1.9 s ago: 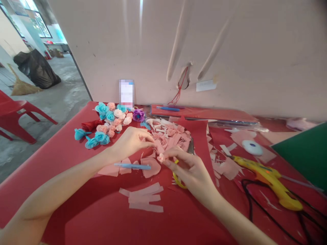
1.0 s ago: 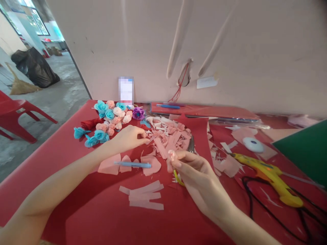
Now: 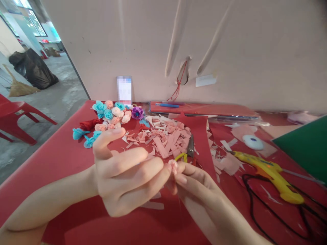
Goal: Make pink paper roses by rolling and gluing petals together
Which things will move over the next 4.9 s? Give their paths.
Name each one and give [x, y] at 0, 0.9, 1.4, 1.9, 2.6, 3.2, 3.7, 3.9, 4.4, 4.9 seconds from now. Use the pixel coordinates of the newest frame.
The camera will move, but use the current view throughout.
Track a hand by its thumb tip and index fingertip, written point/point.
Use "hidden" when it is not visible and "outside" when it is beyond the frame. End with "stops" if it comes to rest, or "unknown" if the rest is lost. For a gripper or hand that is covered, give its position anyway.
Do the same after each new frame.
small pink paper rose on a wire stem: [173, 166] [169, 170] [170, 170] [168, 170] [165, 179] [156, 191] [162, 182] [170, 172] [170, 172] [168, 176]
right hand: [173, 171]/[178, 185] [170, 177]/[172, 183] [170, 177]/[171, 182] [165, 180]/[167, 182] [167, 183]/[169, 188] [159, 201]/[161, 206] [164, 185]/[169, 191] [171, 178]/[173, 179] [170, 175]/[171, 176] [168, 179]/[170, 182]

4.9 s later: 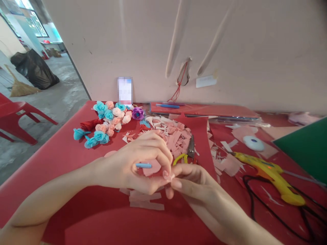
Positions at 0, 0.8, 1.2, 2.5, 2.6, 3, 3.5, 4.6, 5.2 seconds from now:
small pink paper rose on a wire stem: [168, 176] [152, 185] [151, 187] [150, 187] [150, 187] [150, 188] [150, 188] [177, 178] [174, 185]
left hand: [165, 172]/[164, 178] [136, 159]/[139, 162] [137, 160]/[138, 164] [138, 165]/[136, 165] [139, 164]/[137, 165] [138, 160]/[137, 165] [136, 155]/[137, 159] [169, 173]/[173, 176] [176, 188]/[173, 193]
right hand: [169, 180]/[170, 183] [154, 181]/[150, 190] [151, 187]/[149, 191] [151, 185]/[149, 191] [152, 185]/[148, 191] [151, 184]/[149, 191] [151, 184]/[148, 191] [172, 177]/[172, 181] [171, 191]/[174, 189]

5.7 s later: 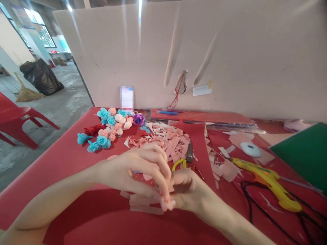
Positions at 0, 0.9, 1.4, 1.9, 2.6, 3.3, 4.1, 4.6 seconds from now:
small pink paper rose on a wire stem: [167, 203] [176, 181] [179, 183] [179, 180] [173, 174] [170, 171] [170, 169] [169, 163]
left hand: [167, 197]/[165, 202] [171, 179]/[168, 176] [173, 183]/[174, 178] [174, 182]/[178, 181] [173, 175]/[179, 175] [170, 170]/[176, 175] [169, 168]/[177, 171] [156, 164]/[174, 174]
right hand: [160, 204]/[163, 207] [171, 180]/[169, 183] [174, 181]/[172, 185] [172, 176]/[170, 179] [174, 170]/[170, 175] [171, 168]/[170, 175] [170, 167]/[167, 169] [166, 168]/[164, 165]

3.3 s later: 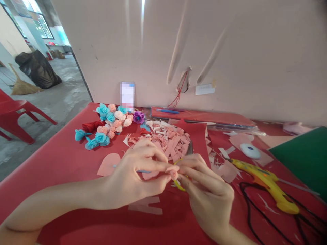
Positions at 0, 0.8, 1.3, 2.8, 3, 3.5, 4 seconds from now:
small pink paper rose on a wire stem: [173, 172] [173, 170] [172, 164] [169, 170] [168, 174] [161, 179] [158, 184]
left hand: [174, 172]/[180, 177] [172, 169]/[180, 173] [158, 165]/[177, 176] [168, 173]/[171, 179] [167, 177]/[167, 181] [158, 181]/[161, 186] [156, 186]/[159, 187]
right hand: [174, 169]/[173, 177] [173, 168]/[169, 170] [169, 169]/[166, 166] [172, 177]/[170, 184] [172, 183]/[173, 189] [169, 187]/[166, 194] [172, 188]/[165, 200]

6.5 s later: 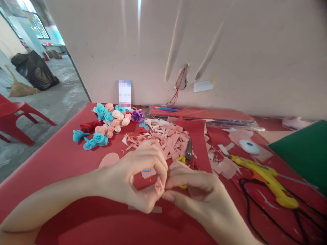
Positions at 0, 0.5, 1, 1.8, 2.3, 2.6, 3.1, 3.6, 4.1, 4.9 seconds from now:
small pink paper rose on a wire stem: [159, 186] [170, 167] [167, 172] [165, 171] [164, 172] [178, 169] [180, 182] [177, 186] [176, 166] [173, 172]
left hand: [156, 183]/[160, 187] [157, 168]/[160, 169] [157, 175]/[161, 185] [150, 173]/[168, 183] [152, 173]/[161, 183] [158, 169]/[161, 177] [168, 182]/[169, 188] [166, 183]/[165, 188] [164, 171]/[165, 175] [170, 177]/[163, 181]
right hand: [158, 189]/[155, 194] [170, 178]/[174, 175] [167, 181]/[171, 179] [165, 179]/[169, 182] [162, 183]/[165, 185] [172, 175]/[176, 174] [176, 174]/[171, 177] [174, 179]/[170, 179] [169, 172]/[172, 170] [166, 178]/[167, 176]

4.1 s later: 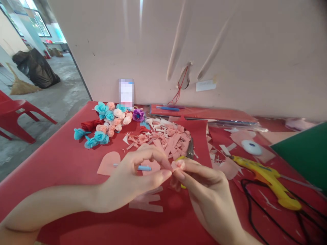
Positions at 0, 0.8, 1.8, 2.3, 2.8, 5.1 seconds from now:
small pink paper rose on a wire stem: [178, 165] [175, 171] [176, 188] [175, 191] [172, 191] hidden
left hand: [167, 171]/[168, 175] [172, 176]/[166, 181] [168, 174]/[167, 183] [173, 181]/[168, 190] [168, 177]/[167, 188] [137, 161]/[137, 164]
right hand: [172, 172]/[175, 169] [169, 178]/[170, 175] [173, 180]/[169, 190] [173, 183]/[166, 192] [173, 183]/[165, 192] unknown

